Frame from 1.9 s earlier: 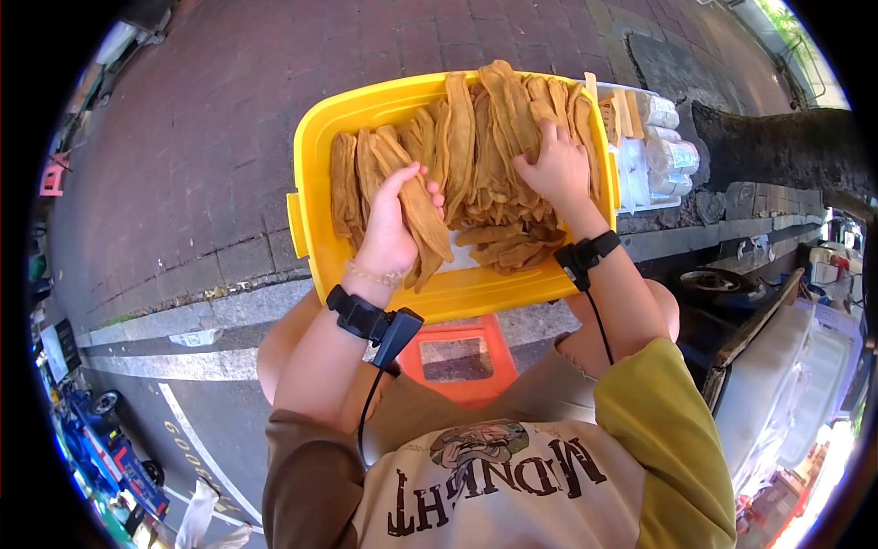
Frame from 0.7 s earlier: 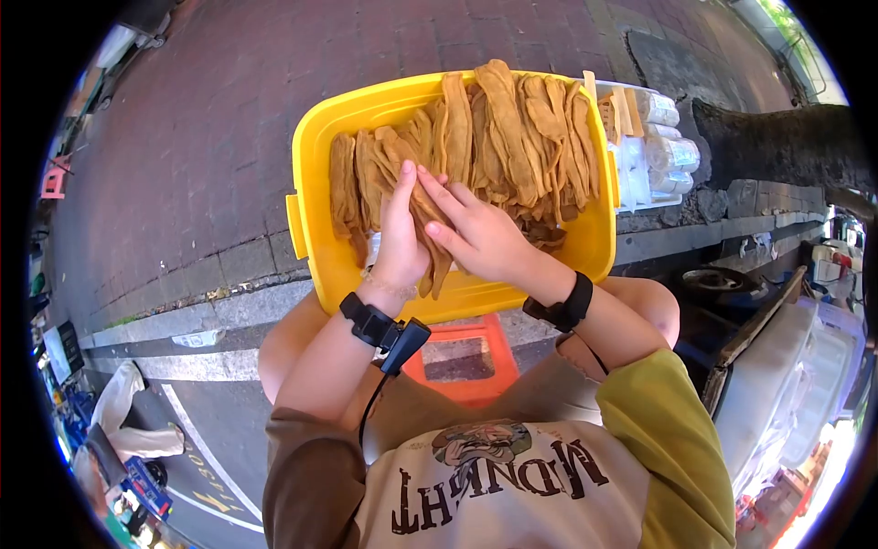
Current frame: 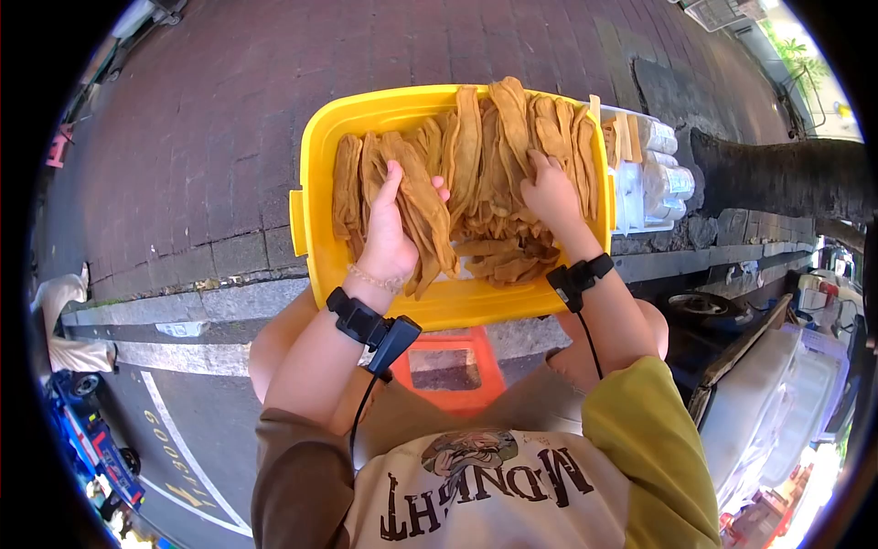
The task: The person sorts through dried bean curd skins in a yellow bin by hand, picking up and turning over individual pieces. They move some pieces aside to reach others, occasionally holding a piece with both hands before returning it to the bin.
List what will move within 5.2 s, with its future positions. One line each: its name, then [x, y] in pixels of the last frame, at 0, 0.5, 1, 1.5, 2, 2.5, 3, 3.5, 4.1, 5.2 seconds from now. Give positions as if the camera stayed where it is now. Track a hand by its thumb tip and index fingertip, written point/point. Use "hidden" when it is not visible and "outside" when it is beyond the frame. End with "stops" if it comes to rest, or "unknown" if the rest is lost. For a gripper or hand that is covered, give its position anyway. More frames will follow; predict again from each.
bunch of dried bean curd skins: [424, 213] [423, 221] [436, 216] [434, 250] [378, 203] [375, 189] [365, 179] [357, 183] [359, 183] [432, 159]
left hand: [390, 158]/[424, 162] [401, 163]/[427, 165] [429, 173]/[445, 178] [439, 206]/[441, 194] [243, 164]/[247, 161] [230, 165]/[243, 165] [248, 152]/[260, 153] [232, 156]/[246, 154] [238, 155]/[254, 151] [438, 199]/[458, 208]
right hand: [528, 180]/[538, 149] [471, 235]/[454, 190] [463, 243]/[473, 197] [451, 231]/[438, 223] [385, 174]/[389, 164] [382, 162]/[394, 155] [386, 164]/[393, 163] [375, 159]/[386, 150] [373, 169]/[369, 141] [528, 176]/[530, 158]

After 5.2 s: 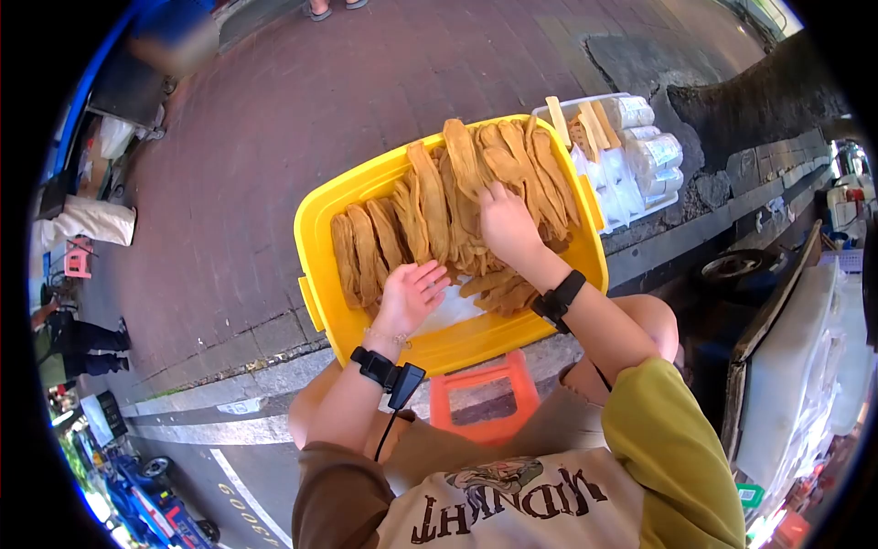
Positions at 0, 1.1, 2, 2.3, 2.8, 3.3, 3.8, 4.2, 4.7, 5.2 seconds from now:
bunch of dried bean curd skins: [469, 172] [389, 291] [375, 278] [371, 281] [400, 296] [420, 304] [387, 286] [394, 287] stops
flat dried bean curd skin: hidden hidden hidden hidden hidden hidden hidden [499, 166] [496, 185] [488, 197]
left hand: [412, 259]/[436, 259] [380, 254]/[390, 247] [350, 236]/[383, 233] [351, 239]/[367, 232] [388, 256]/[401, 250] [402, 261]/[431, 262] [376, 246]/[383, 242] [385, 249]/[391, 245] stops
right hand: [486, 211]/[482, 194] [454, 265]/[443, 253] [407, 316]/[395, 308] [432, 294]/[428, 287] [478, 229]/[474, 214] [463, 219]/[455, 193] [426, 318]/[401, 302] [513, 196]/[518, 161] [515, 181]/[522, 169] [512, 185]/[540, 164]

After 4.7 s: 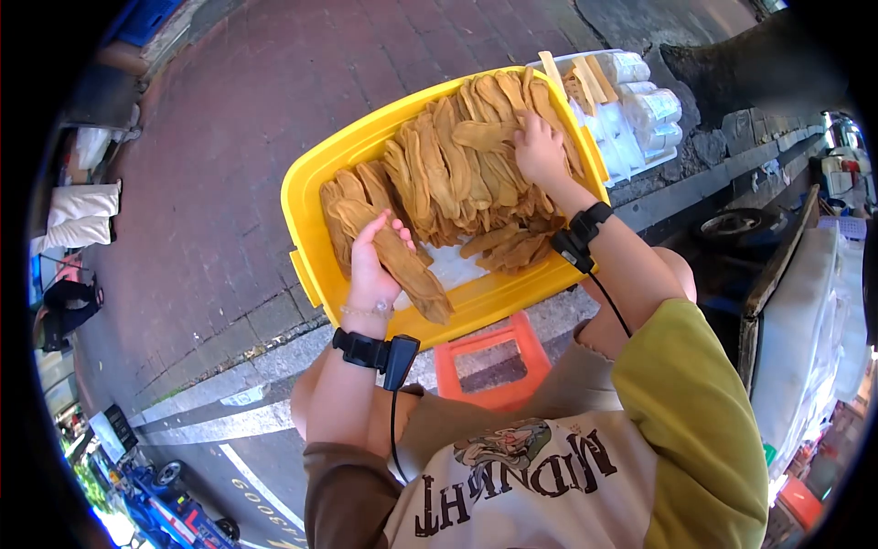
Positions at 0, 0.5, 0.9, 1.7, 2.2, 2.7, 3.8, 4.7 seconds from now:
bunch of dried bean curd skins: [395, 254] [396, 252] [399, 256] [414, 253] [412, 252] [407, 238] [466, 198] [431, 220]
flat dried bean curd skin: [497, 136] [491, 148] [431, 171] stops
left hand: [382, 212]/[387, 206] [385, 211]/[390, 205] [388, 212]/[396, 208] [391, 214]/[406, 203] [393, 208]/[418, 209] [380, 211]/[407, 200] [461, 242]/[440, 202] [399, 217]/[399, 213]
right hand: [516, 131]/[523, 119] [513, 136]/[540, 114] [500, 150]/[529, 118] [445, 257]/[412, 205] [439, 218]/[441, 165] [414, 263]/[407, 203] [457, 192]/[458, 156] [426, 234]/[434, 186]

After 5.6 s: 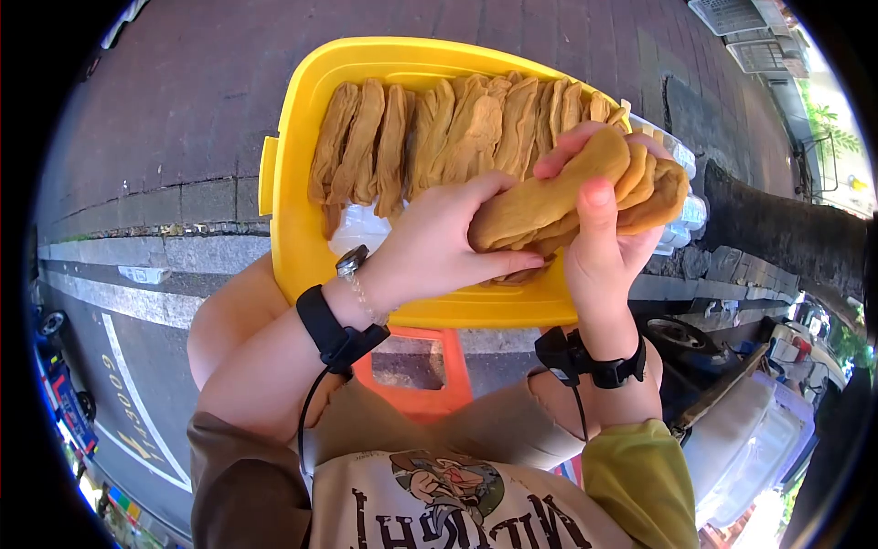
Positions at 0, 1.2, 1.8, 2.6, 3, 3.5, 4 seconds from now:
bunch of dried bean curd skins: [576, 199] [471, 195] [437, 193] [464, 197] [448, 184] [446, 187] [430, 201]
left hand: [523, 267]/[517, 183] [494, 223]/[512, 169] [436, 96]/[481, 114] [466, 131]/[487, 152] [432, 116]/[471, 132] [449, 128]/[475, 130] [432, 129]/[460, 135]
right hand: [574, 180]/[615, 136] [594, 164]/[621, 143] [608, 174]/[605, 154] [490, 266]/[488, 186] [478, 259]/[460, 206] [559, 170]/[589, 146] [590, 164]/[568, 142]

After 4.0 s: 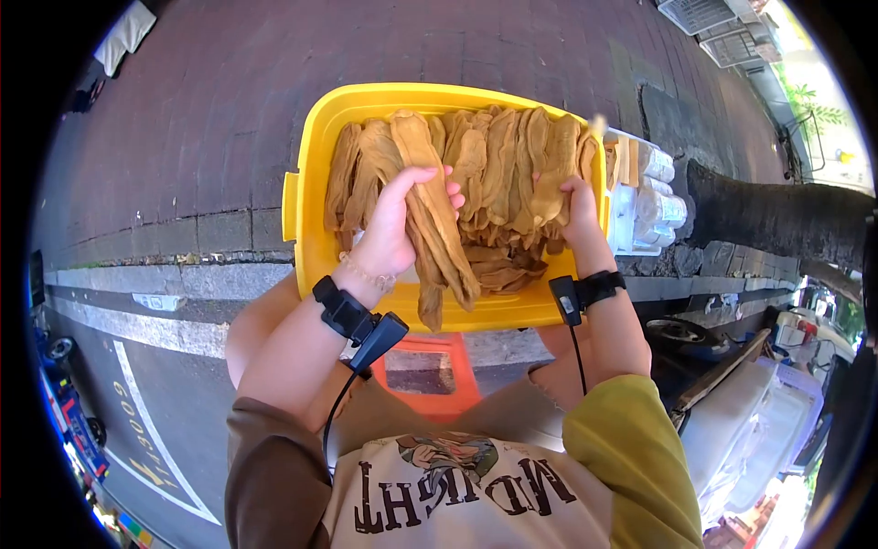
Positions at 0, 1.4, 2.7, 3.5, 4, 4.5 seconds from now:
bunch of dried bean curd skins: [431, 220] [418, 220] [426, 235] [333, 179] [332, 204] [331, 228]
left hand: [429, 165]/[450, 168] [416, 146]/[448, 160] [451, 234]/[443, 168] [173, 108]/[249, 89] [248, 92]/[279, 101] [238, 118]/[260, 116]
right hand: [561, 179]/[543, 162] [497, 185]/[517, 141] [473, 223]/[422, 222] [332, 140]/[350, 145] [324, 162]/[357, 132] [325, 167]/[346, 125]

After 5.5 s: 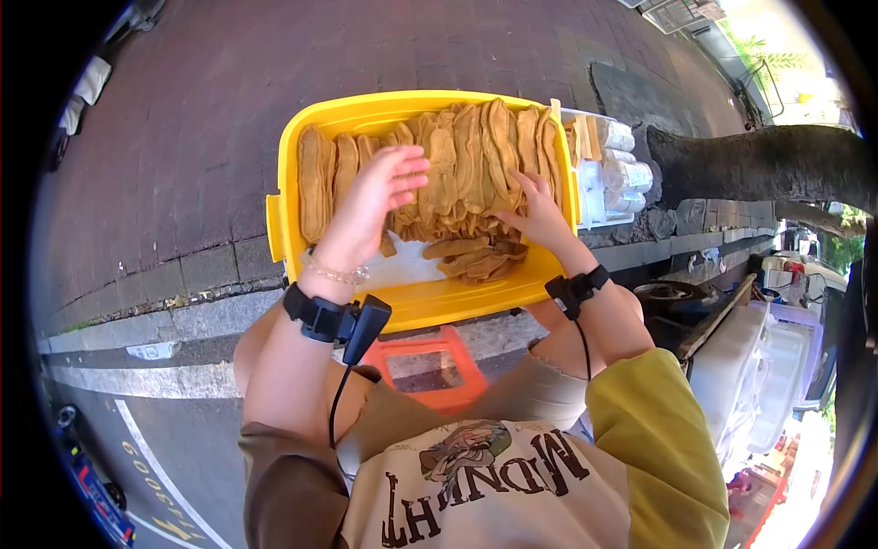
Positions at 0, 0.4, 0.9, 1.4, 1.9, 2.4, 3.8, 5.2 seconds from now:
wide dried bean curd skins: [502, 154] [507, 150] [439, 187] [419, 170] [412, 176] [407, 198] [430, 185] [417, 188]
left hand: [399, 144]/[423, 148] [456, 173]/[468, 178] [407, 134]/[437, 140] [420, 117]/[438, 99] [402, 130]/[415, 108] [393, 150]/[407, 161] [423, 137]/[431, 146] [411, 143]/[413, 144]
right hand: [500, 211]/[511, 170] [508, 193]/[512, 169] [471, 235]/[461, 218] [454, 246]/[433, 227] [445, 230]/[456, 216] [498, 187]/[518, 166] [477, 186]/[463, 185] [466, 242]/[461, 218]

